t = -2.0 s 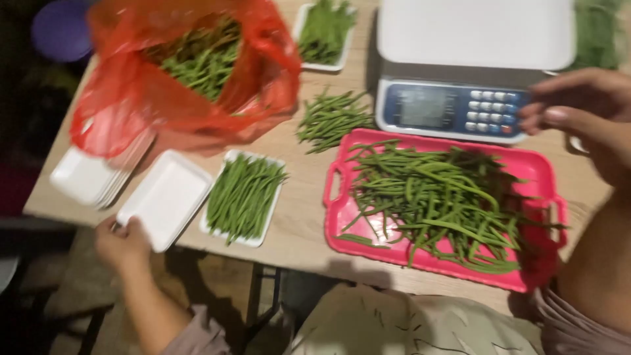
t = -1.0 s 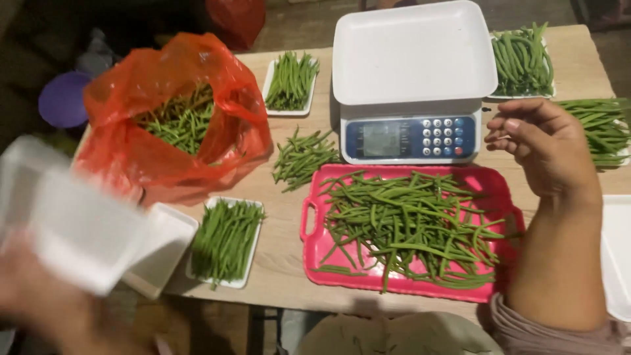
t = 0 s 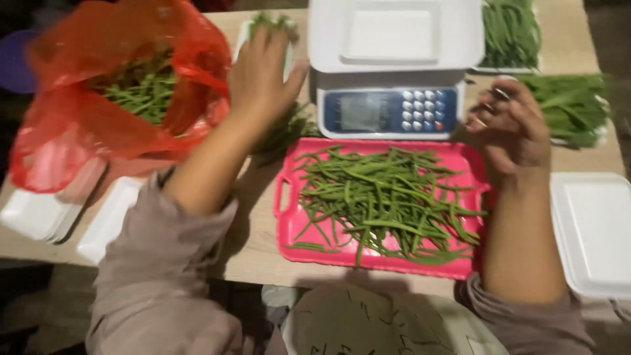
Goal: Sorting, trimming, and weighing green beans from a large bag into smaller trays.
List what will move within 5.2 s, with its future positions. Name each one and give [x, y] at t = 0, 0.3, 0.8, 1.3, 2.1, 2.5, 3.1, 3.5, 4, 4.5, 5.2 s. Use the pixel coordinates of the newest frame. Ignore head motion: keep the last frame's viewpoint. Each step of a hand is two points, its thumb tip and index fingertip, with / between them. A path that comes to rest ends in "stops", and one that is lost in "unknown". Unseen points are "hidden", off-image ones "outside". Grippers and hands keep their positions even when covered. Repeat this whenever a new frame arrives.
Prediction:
red plastic bag of green beans: [123, 87] [123, 87] [130, 85] [129, 65] [126, 71] stops
foam tray filled with green beans: [191, 218] [191, 218] [191, 218] [191, 218] [191, 218] [199, 217] [198, 195] [191, 195] stops
green bean: hidden hidden hidden hidden hidden [398, 188] [423, 149] [390, 165] [340, 190] [385, 119] [387, 102]
left hand: [303, 63]/[291, 42] [238, 128]/[227, 127] [210, 148]/[197, 132] [53, 54]/[55, 56] [160, 277]/[157, 280] [216, 270]/[216, 277] [223, 241]/[217, 255] [369, 259]/[351, 251] [297, 195]/[294, 192] [371, 128]/[366, 120] [363, 118]/[357, 112]
right hand: [512, 107]/[502, 85] [511, 107]/[504, 86] [508, 111]/[499, 90] [510, 113]/[504, 91] [461, 147]/[462, 138] [417, 196]/[416, 192] [438, 163]/[433, 162] [417, 177]/[416, 172] [469, 137]/[453, 118] [452, 154]/[445, 117] [452, 135]/[448, 110]

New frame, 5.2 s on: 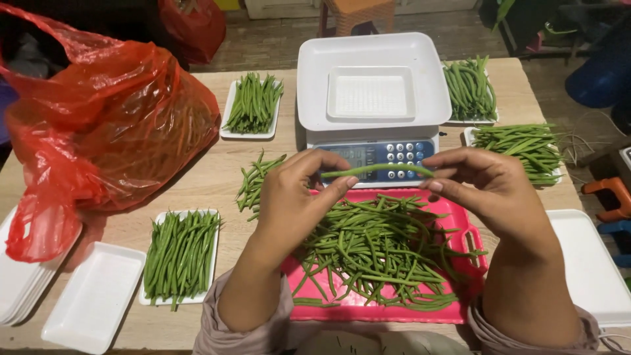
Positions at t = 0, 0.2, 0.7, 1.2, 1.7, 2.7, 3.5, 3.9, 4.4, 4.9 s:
green bean: [378, 169] [375, 174] [368, 103] stops
long curved green bean: hidden hidden hidden hidden [383, 185] [373, 103] stops
left hand: [353, 178]/[347, 172] [360, 182]/[352, 174] [282, 172]/[278, 167] [280, 181]/[277, 175] [335, 187]/[329, 166] [287, 166]/[283, 153] [300, 177]/[295, 163] [321, 183]/[315, 169] [323, 186]/[318, 172] [330, 191]/[325, 175]
right hand: [433, 187]/[426, 164] [417, 181]/[415, 174] [401, 106]/[402, 106] [411, 213]/[403, 207] [430, 192]/[420, 189] [407, 111]/[406, 108] [438, 144]/[434, 133] [382, 218]/[373, 209] [412, 188]/[406, 183] [400, 214]/[397, 213]

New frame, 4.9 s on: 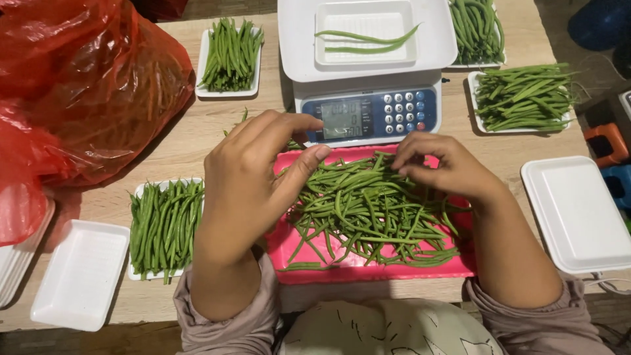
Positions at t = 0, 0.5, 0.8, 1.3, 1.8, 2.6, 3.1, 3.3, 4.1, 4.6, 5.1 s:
green bean: hidden [396, 156] [412, 175] [381, 177] [367, 154] [366, 140] [377, 43] [365, 48] [362, 53] stops
left hand: [325, 147]/[319, 129] [330, 146]/[325, 129] [386, 174]/[374, 148] [363, 156]/[362, 148] [342, 140]/[331, 142] [339, 142]/[332, 138] [289, 119]/[279, 102] [290, 124]/[284, 110] [304, 130]/[297, 122] stops
right hand: [401, 172]/[397, 171] [406, 158]/[404, 157] [401, 164]/[398, 155] [401, 174]/[389, 170] [398, 181]/[388, 176] [394, 157]/[386, 151] [400, 55]/[405, 51] [394, 48]/[397, 43] [354, 208]/[342, 177] [412, 182]/[391, 164] [433, 179]/[421, 176]

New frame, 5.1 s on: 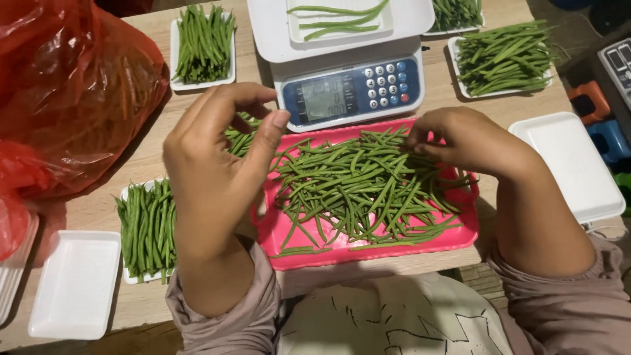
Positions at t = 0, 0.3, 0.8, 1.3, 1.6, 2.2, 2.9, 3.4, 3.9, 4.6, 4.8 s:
green bean: hidden hidden [411, 148] [361, 151] [348, 134] [337, 117] [346, 19] [326, 20] stops
left hand: [282, 109]/[274, 100] [277, 107]/[268, 102] [327, 130]/[321, 111] [350, 144]/[328, 146] [324, 128]/[321, 123] [307, 105]/[303, 100] [259, 97]/[245, 82] [248, 101]/[242, 92] [266, 104]/[257, 94] [363, 144]/[362, 144] [349, 137]/[348, 137]
right hand: [422, 151]/[410, 150] [419, 201]/[408, 197] [422, 158]/[413, 159] [380, 157]/[369, 158] [385, 134]/[368, 138] [363, 140]/[355, 131] [374, 22]/[374, 15] [380, 104]/[377, 97] [382, 188]/[377, 186] [409, 99]/[406, 91] [410, 92]/[401, 86]

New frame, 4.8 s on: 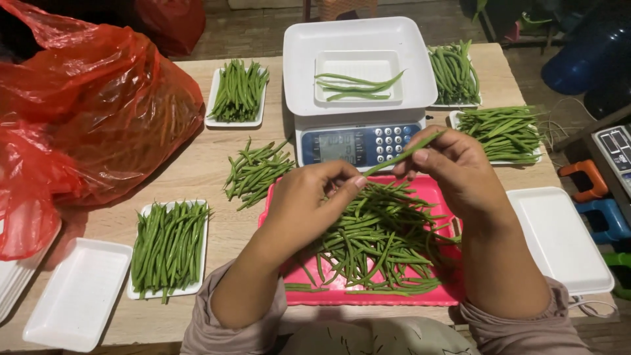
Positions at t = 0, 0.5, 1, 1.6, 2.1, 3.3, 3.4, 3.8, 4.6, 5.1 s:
long green bean: [402, 156] [385, 151] [382, 158] [380, 165] [375, 85] [368, 90] stops
left hand: [360, 185]/[360, 184] [351, 172]/[343, 169] [351, 171]/[341, 166] [353, 169]/[349, 163] [351, 95]/[357, 101] [356, 231]/[346, 222] [351, 231]/[341, 227] [345, 235]/[337, 229] [347, 226]/[341, 222] [357, 210]/[360, 207]
right hand: [414, 154]/[407, 148] [428, 152]/[424, 138] [420, 159]/[419, 146] [411, 168]/[407, 161] [495, 133]/[501, 113] [488, 137]/[493, 125] [489, 139]/[493, 125] [490, 141]/[494, 126] [487, 144]/[491, 130] [471, 157]/[473, 139]

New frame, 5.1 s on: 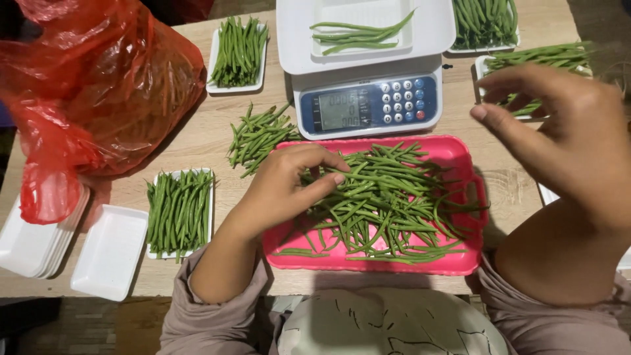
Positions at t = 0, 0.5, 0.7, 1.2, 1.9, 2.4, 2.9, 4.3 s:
green bean: [367, 178] [375, 141] [375, 143] [332, 53] [358, 37] stops
long green bean: hidden hidden hidden hidden hidden hidden [349, 178] [344, 127]
left hand: [341, 175]/[346, 171] [338, 149]/[337, 144] [337, 149]/[336, 143] [341, 73]/[339, 74] [344, 64]/[342, 49] [346, 202]/[343, 188] [348, 186]/[351, 180] [352, 139]/[348, 127]
right hand: [476, 110]/[481, 87] [439, 151]/[431, 131] [442, 151]/[435, 137] [466, 136]/[463, 109] [500, 116]/[501, 88] [472, 128]/[473, 98] [472, 129]/[471, 103] [406, 136]/[411, 131]

